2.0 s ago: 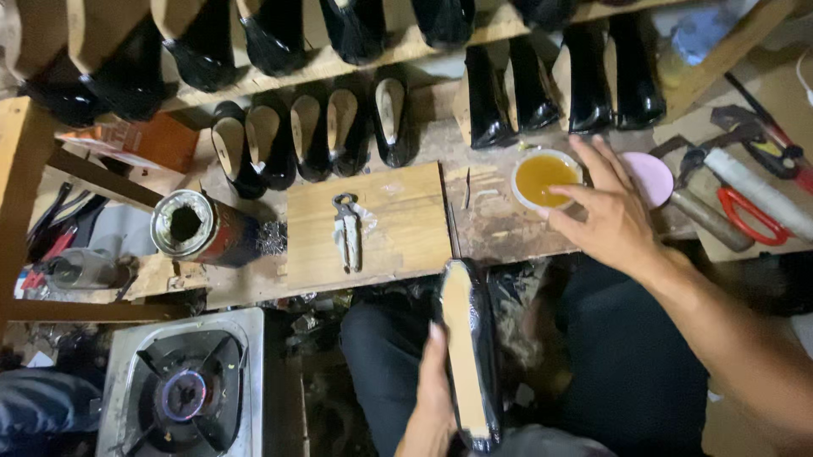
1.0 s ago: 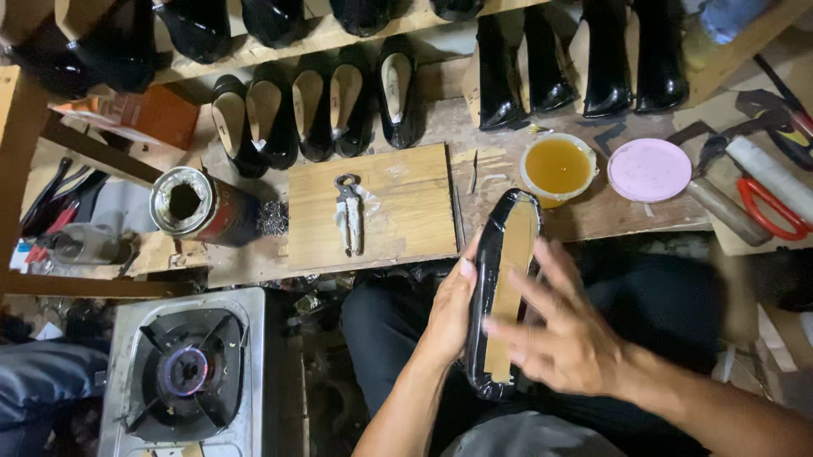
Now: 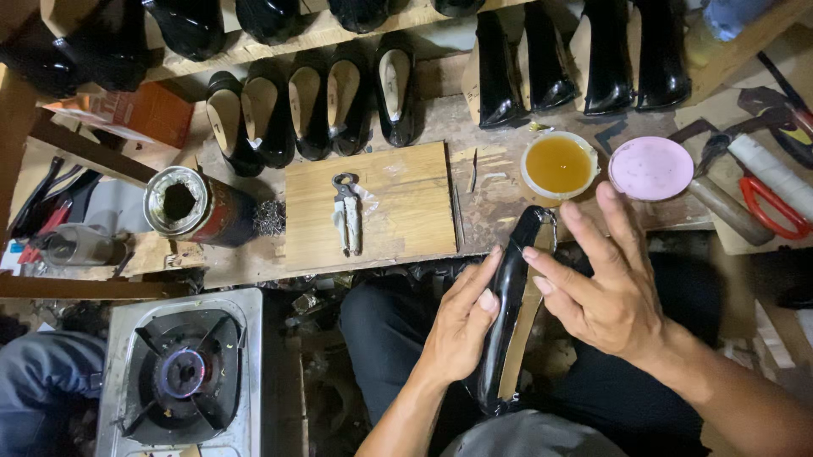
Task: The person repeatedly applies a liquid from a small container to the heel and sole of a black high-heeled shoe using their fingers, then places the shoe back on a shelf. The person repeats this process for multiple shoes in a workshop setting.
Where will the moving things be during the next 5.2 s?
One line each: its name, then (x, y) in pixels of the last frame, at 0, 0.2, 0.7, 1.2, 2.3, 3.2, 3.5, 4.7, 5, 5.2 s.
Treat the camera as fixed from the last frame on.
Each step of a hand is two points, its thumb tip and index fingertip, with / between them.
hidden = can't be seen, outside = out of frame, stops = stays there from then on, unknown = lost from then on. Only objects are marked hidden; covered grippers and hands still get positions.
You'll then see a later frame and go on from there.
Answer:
black patent shoe on wooden last: (513, 311) (510, 311) (507, 317) (483, 306) (497, 323) (497, 328) (498, 325) (459, 296) (469, 297) (468, 283)
left hand: (495, 295)/(498, 248) (492, 292)/(495, 249) (483, 284)/(497, 251) (448, 279)/(453, 236) (466, 304)/(479, 252) (483, 330)/(488, 270) (483, 327)/(485, 268) (397, 280)/(449, 257) (415, 289)/(459, 253) (425, 278)/(453, 241)
right hand: (542, 281)/(529, 254) (536, 281)/(521, 256) (521, 302)/(504, 281) (538, 235)/(544, 211) (501, 296)/(492, 244) (528, 284)/(510, 255) (525, 282)/(510, 251) (574, 270)/(549, 221) (546, 199)/(560, 162) (552, 199)/(567, 163)

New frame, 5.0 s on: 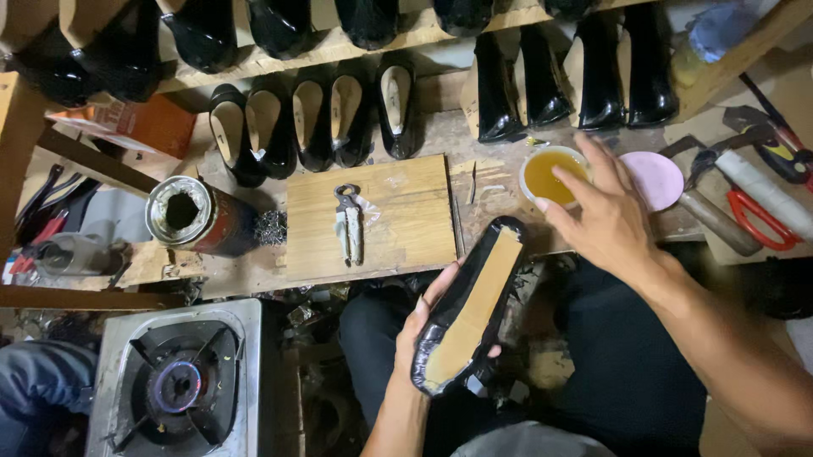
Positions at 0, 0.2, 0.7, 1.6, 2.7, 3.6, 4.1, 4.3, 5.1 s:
black patent shoe on wooden last: (470, 306) (469, 292) (485, 256) (494, 262) (494, 274) (495, 270) (496, 281) stops
left hand: (416, 299)/(459, 263) (427, 287)/(453, 251) (454, 250)/(466, 217) (464, 251)/(477, 220) (462, 257)/(476, 224) (475, 276)/(475, 226) (464, 267)/(481, 234) (463, 265)/(483, 238) (454, 261)/(477, 233)
right hand: (543, 210)/(556, 174) (549, 210)/(563, 176) (519, 327)/(501, 293) (503, 343)/(478, 312) (512, 374)/(492, 355) (514, 346)/(497, 317) (504, 368)/(482, 342) (502, 371)/(475, 341) (503, 378)/(483, 348)

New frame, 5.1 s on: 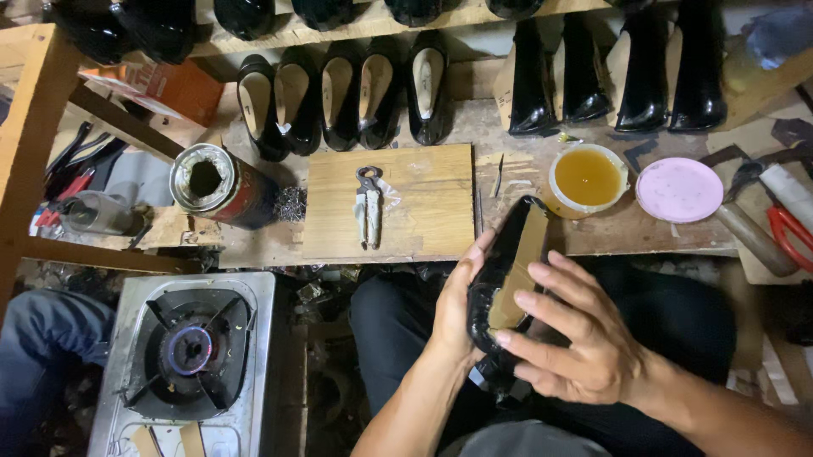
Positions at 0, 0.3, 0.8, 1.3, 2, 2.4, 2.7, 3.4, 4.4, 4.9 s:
black patent shoe on wooden last: (508, 277) (501, 277) (482, 276) (481, 299) (506, 289) (498, 276) (498, 280) (513, 318) (481, 322) (489, 318)
left hand: (473, 255)/(498, 229) (470, 261)/(482, 225) (447, 273)/(457, 235) (445, 288)/(464, 252) (476, 286)/(490, 249) (472, 275)/(476, 235) (471, 278)/(475, 237) (477, 317)/(499, 278) (446, 322)/(466, 269) (463, 327)/(474, 272)
right hand: (514, 377)/(496, 345) (511, 385)/(491, 348) (553, 228)/(567, 196) (578, 223)/(579, 222) (522, 331)/(505, 293) (503, 362)/(487, 330) (505, 366)/(487, 339) (544, 314)/(526, 285) (567, 208)/(581, 180) (524, 286)/(521, 242)

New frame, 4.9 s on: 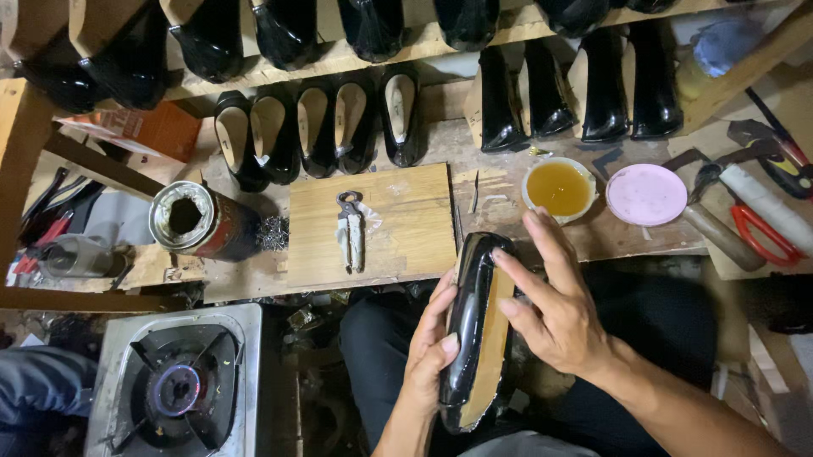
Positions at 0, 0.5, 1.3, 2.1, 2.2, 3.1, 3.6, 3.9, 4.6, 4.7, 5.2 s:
black patent shoe on wooden last: (475, 333) (478, 331) (476, 336) (466, 343) (467, 342) (460, 338) (452, 305) (487, 340) (487, 282) (489, 279) (493, 273)
left hand: (451, 344)/(457, 288) (462, 345)/(462, 291) (450, 345)/(458, 291) (433, 329)/(465, 278) (430, 328)/(465, 280) (423, 325)/(452, 274) (387, 319)/(437, 273) (413, 326)/(486, 308) (449, 302)/(465, 260) (453, 297)/(466, 258) (464, 286)/(473, 250)
right hand: (505, 298)/(499, 255) (507, 286)/(498, 261) (514, 280)/(508, 248) (510, 292)/(505, 258) (518, 294)/(510, 267) (557, 257)/(552, 241) (535, 336)/(535, 247) (545, 287)/(522, 232) (539, 294)/(530, 284) (514, 360)/(498, 319) (496, 372)/(478, 339)

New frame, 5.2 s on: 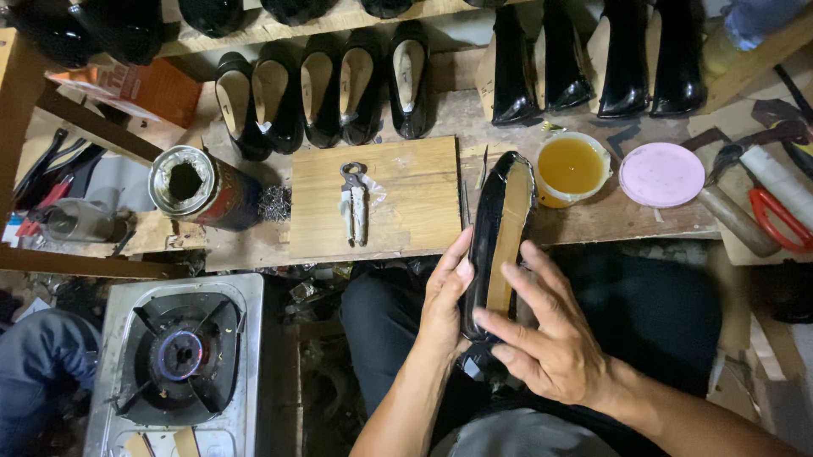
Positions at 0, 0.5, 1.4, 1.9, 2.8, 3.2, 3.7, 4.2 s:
black patent shoe on wooden last: (498, 251) (504, 261) (511, 271) (471, 288) (479, 284) (487, 300) (480, 299) (477, 295)
left hand: (468, 264)/(478, 228) (469, 265)/(488, 237) (467, 307)/(482, 251) (413, 310)/(459, 262) (431, 307)/(465, 260) (436, 328)/(473, 270) (429, 325)/(466, 268) (426, 319)/(465, 266)
right hand: (496, 349)/(480, 316) (500, 356)/(477, 331) (501, 355)/(485, 333) (554, 205)/(571, 166) (478, 358)/(463, 329) (509, 281)/(495, 243) (524, 264)/(524, 235) (519, 283)/(511, 251)

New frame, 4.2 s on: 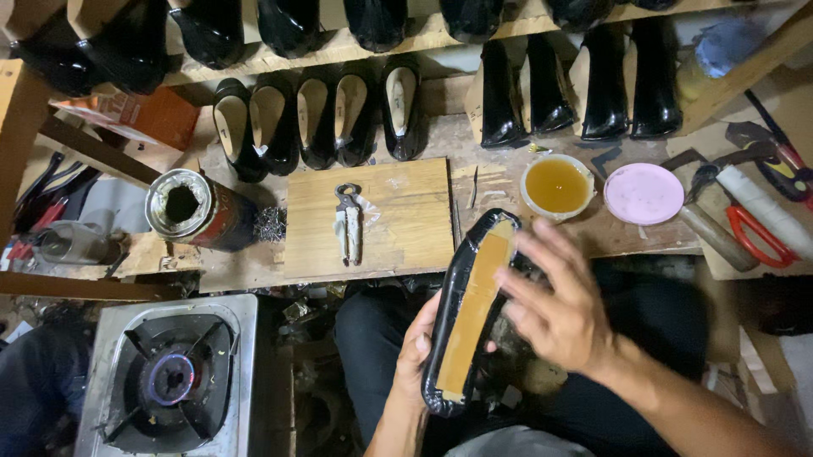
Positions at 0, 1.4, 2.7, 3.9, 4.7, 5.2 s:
black patent shoe on wooden last: (470, 312) (441, 120) (460, 105) stops
black patent shoe on wooden last: (403, 108) (403, 108) (403, 108) (481, 324) (485, 344) (489, 355)
left hand: (420, 337)/(458, 283) (420, 153)/(409, 138) (409, 153)/(389, 136) (447, 327)/(472, 300) (458, 336)/(461, 289) (472, 353)/(472, 299)
right hand: (511, 299)/(502, 268) (588, 336)/(617, 287) (555, 340)/(564, 296) (577, 245)/(581, 220) (521, 315)/(508, 278) (507, 319)/(493, 298)

